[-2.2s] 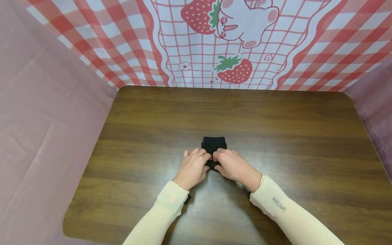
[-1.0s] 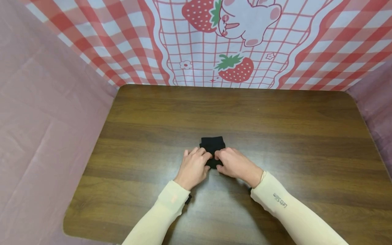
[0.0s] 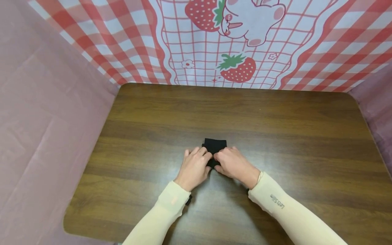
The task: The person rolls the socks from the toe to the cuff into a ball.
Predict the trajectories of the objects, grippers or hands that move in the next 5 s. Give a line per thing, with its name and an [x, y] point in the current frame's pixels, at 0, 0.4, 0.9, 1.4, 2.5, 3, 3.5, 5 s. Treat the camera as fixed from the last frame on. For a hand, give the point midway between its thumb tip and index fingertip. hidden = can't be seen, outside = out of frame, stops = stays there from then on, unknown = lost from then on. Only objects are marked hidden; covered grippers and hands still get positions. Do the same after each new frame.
right hand: [221, 166] [222, 165] [219, 162] [220, 164] [219, 159] stops

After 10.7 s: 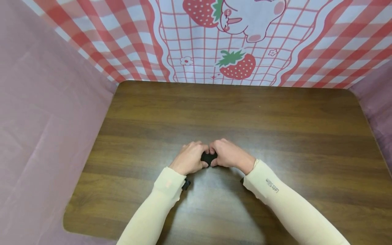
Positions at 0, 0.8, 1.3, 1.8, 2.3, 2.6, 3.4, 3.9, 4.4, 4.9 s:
pair of black socks: [209, 159] [213, 154] [216, 144] [218, 143] [219, 145] [219, 144] [218, 147] [218, 144] stops
left hand: [211, 160] [216, 142] [214, 137] [214, 138] [217, 140] [217, 140] [211, 139] [219, 142] stops
right hand: [216, 161] [217, 150] [219, 141] [222, 142] [225, 146] [226, 145] [226, 149] [224, 145] [221, 143] [221, 141]

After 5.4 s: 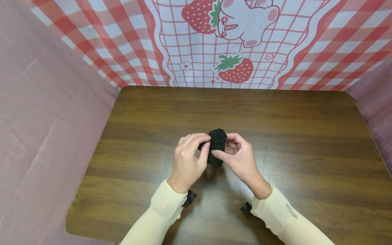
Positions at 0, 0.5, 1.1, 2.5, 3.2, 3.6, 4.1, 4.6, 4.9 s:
pair of black socks: [216, 147] [214, 150] [217, 149] [212, 152] [211, 155] [213, 157] [216, 159] [218, 156] [223, 149]
left hand: [214, 139] [210, 138] [217, 144] [207, 138] [209, 140] [211, 139] [210, 142] [220, 146] [223, 151]
right hand: [220, 145] [220, 148] [223, 146] [219, 154] [218, 159] [222, 156] [224, 159] [223, 151] [233, 145]

